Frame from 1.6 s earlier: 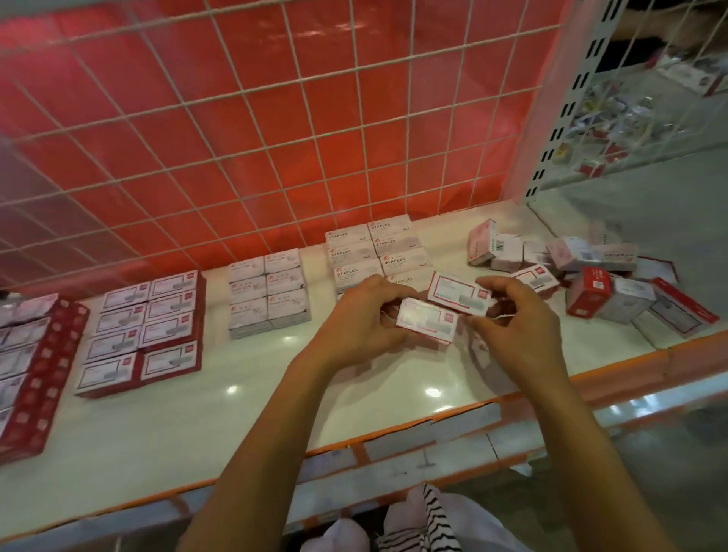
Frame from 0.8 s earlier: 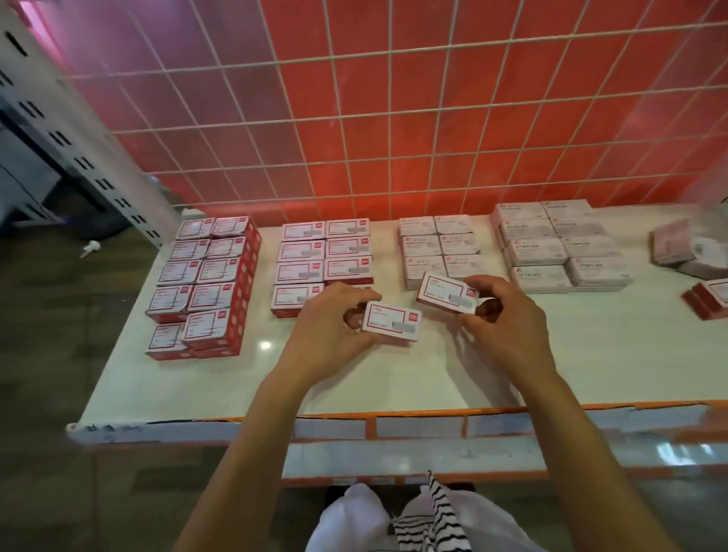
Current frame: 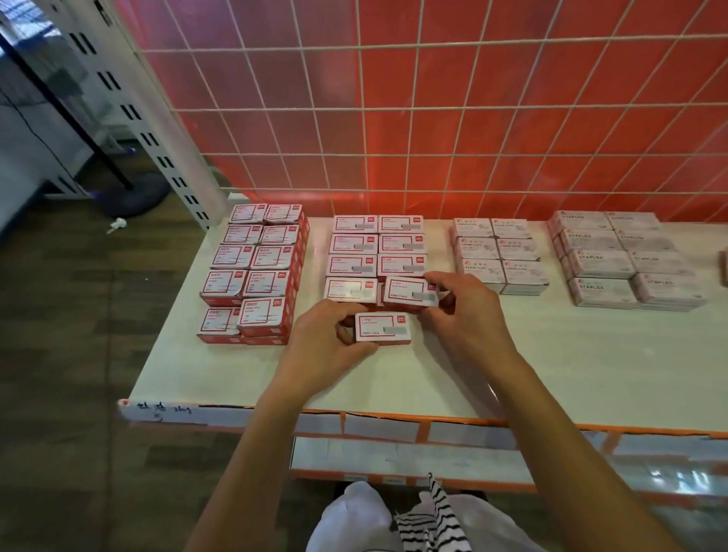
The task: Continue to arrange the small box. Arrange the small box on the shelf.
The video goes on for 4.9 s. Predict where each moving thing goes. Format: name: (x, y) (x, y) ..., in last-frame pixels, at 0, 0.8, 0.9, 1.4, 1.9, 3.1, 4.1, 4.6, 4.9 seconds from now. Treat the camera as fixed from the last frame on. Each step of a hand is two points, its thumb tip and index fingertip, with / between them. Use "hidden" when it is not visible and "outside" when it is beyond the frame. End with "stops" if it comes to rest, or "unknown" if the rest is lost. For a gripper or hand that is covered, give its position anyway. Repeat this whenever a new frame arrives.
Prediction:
red and white staple box: (382, 328) (381, 325) (381, 326) (398, 328) (403, 322) stops
red and white staple box: outside outside outside outside outside outside outside outside (720, 321)
left hand: (378, 341)/(371, 308) (378, 340)/(372, 315) (379, 339)/(372, 311) (392, 340)/(378, 307) (399, 330)/(383, 314) (594, 337)/(607, 301) outside outside outside
right hand: (414, 302)/(416, 269) (411, 301)/(416, 277) (410, 301)/(416, 277) (435, 335)/(431, 315) (415, 330)/(423, 314) (612, 340)/(614, 318) outside outside outside

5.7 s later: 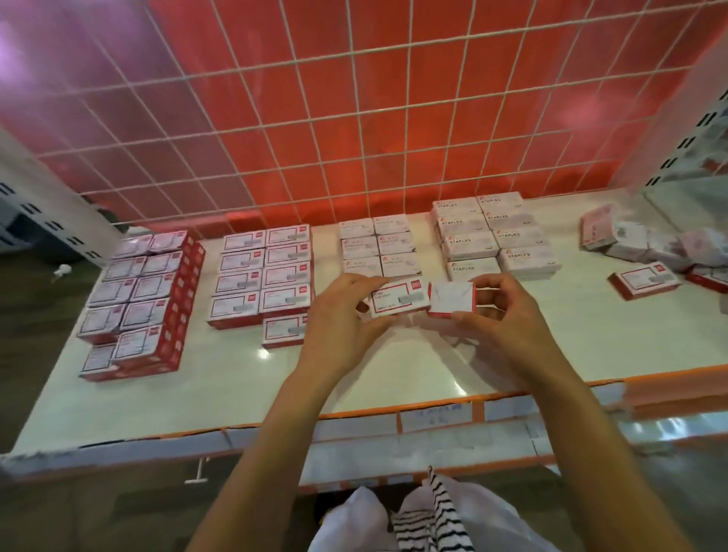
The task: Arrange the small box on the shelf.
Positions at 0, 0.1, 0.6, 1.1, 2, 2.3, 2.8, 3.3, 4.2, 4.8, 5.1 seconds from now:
red and white staple box: (399, 297) (374, 301) (280, 327) (280, 330) hidden hidden hidden hidden (287, 324) stops
squarish red and white box: (452, 298) (420, 304) (314, 326) (305, 331) (219, 341) (188, 347) (150, 338) (157, 330) (20, 379) outside (12, 373)
left hand: (397, 315)/(393, 275) (374, 319)/(369, 278) (288, 344)/(273, 303) (285, 345)/(270, 305) (244, 316)/(272, 311) (251, 348)/(241, 311) (231, 339)/(203, 306) (228, 348)/(198, 299) (106, 381)/(97, 328) (71, 389)/(61, 348) (80, 380)/(84, 338)
right hand: (445, 312)/(467, 281) (421, 317)/(443, 285) (342, 337)/(360, 302) (338, 338)/(355, 307) (284, 350)/(282, 315) (259, 354)/(261, 302) (248, 332)/(261, 318) (226, 332)/(239, 288) (183, 386)/(184, 333) (161, 398)/(170, 357) (148, 390)/(157, 354)

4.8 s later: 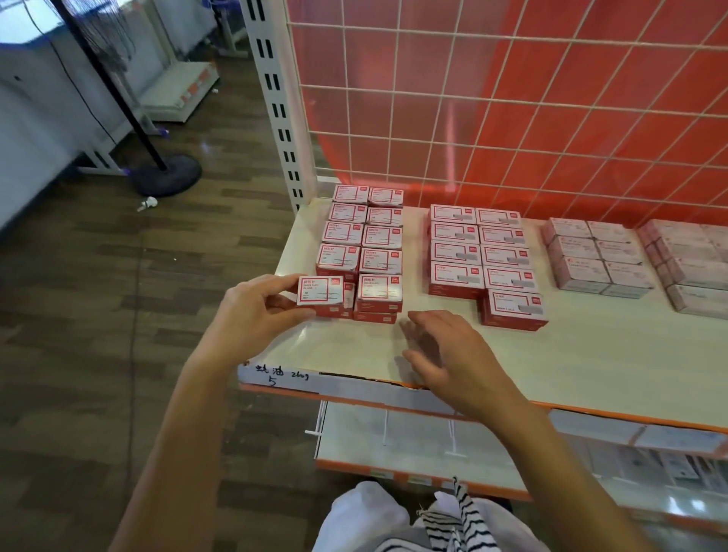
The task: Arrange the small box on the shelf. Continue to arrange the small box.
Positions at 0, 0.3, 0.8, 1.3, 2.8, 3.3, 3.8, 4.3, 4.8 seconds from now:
left hand: (314, 315)/(316, 274) (317, 309)/(320, 270) (327, 312)/(324, 291) (331, 310)/(318, 297) outside outside outside outside outside
right hand: (399, 346)/(400, 308) (383, 335)/(387, 303) (380, 310)/(395, 300) (376, 311)/(397, 305) outside outside outside outside outside

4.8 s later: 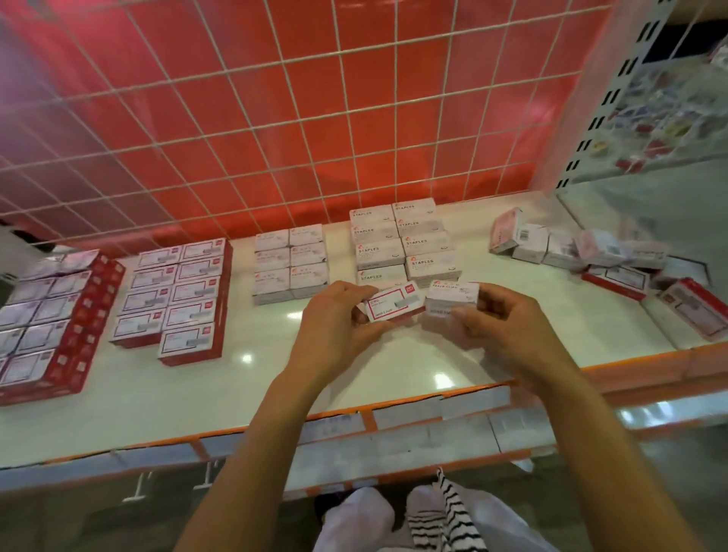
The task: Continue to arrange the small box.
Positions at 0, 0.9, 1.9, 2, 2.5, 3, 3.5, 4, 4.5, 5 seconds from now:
red and white staple box: (394, 303) (212, 335) (130, 357) (131, 357) (141, 354) stops
small white box: (452, 298) (266, 335) (210, 353) (212, 352) (240, 338) (264, 314) (275, 307) stops
left hand: (392, 319)/(382, 281) (206, 355)/(196, 314) (117, 366)/(117, 339) (118, 364)/(116, 341) (125, 355)/(109, 327) (137, 348)/(123, 319) (144, 352)/(136, 328) (137, 364)/(106, 327) (143, 363)/(112, 329) (149, 347)/(113, 301)
right hand: (453, 310)/(450, 287) (283, 356)/(282, 318) (228, 370)/(225, 327) (229, 370)/(226, 327) (250, 352)/(254, 315) (267, 322)/(277, 292) (281, 318)/(292, 287) (184, 355)/(201, 318) (194, 350)/(209, 319) (215, 346)/(232, 306)

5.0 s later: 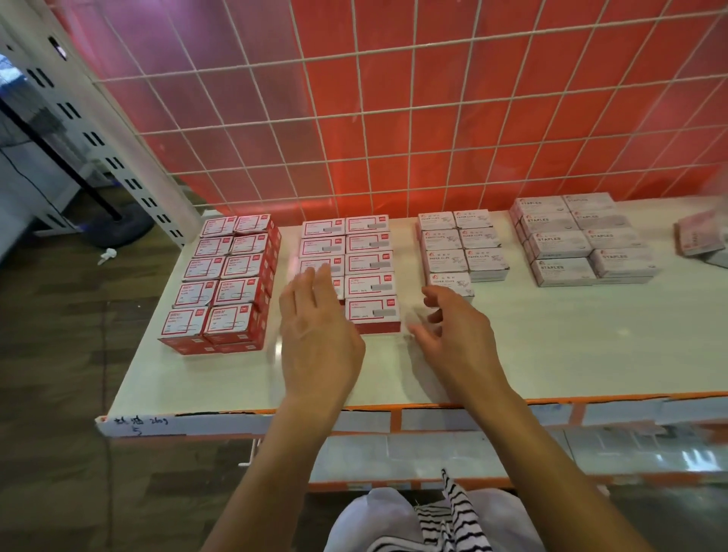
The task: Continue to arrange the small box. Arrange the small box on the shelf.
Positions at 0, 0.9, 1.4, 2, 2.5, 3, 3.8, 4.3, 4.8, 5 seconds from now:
left hand: (351, 312)/(325, 261) (673, 310)/(682, 269) outside outside outside (722, 307)/(691, 268) outside outside/(726, 282) (727, 318)/(715, 273) outside/(722, 271)
right hand: (407, 318)/(420, 281) (714, 300)/(716, 268) outside outside outside outside outside outside outside outside

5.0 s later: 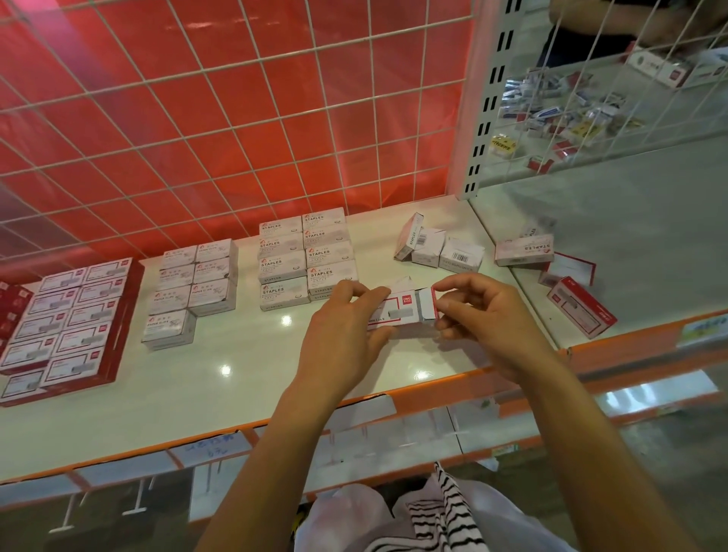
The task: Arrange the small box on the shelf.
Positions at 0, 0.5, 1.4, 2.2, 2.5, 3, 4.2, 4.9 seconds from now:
small white box with barcode: (400, 286) (400, 286) (391, 299) (277, 331) (189, 353) (77, 388) (28, 437) outside
red and white staple box: (398, 308) (404, 304) (432, 293) (320, 321) (230, 342) (132, 375) (50, 375) (21, 381)
left hand: (391, 322)/(386, 279) (399, 320)/(391, 277) (403, 313)/(377, 274) (291, 344)/(271, 310) (203, 365)/(183, 330) (98, 398)/(82, 362) (34, 453)/(33, 406) outside
right hand: (438, 303)/(432, 290) (426, 296)/(428, 292) (448, 308)/(447, 273) (341, 336)/(330, 295) (255, 356)/(232, 320) (148, 392)/(139, 354) (64, 392)/(60, 352) (22, 383)/(39, 345)

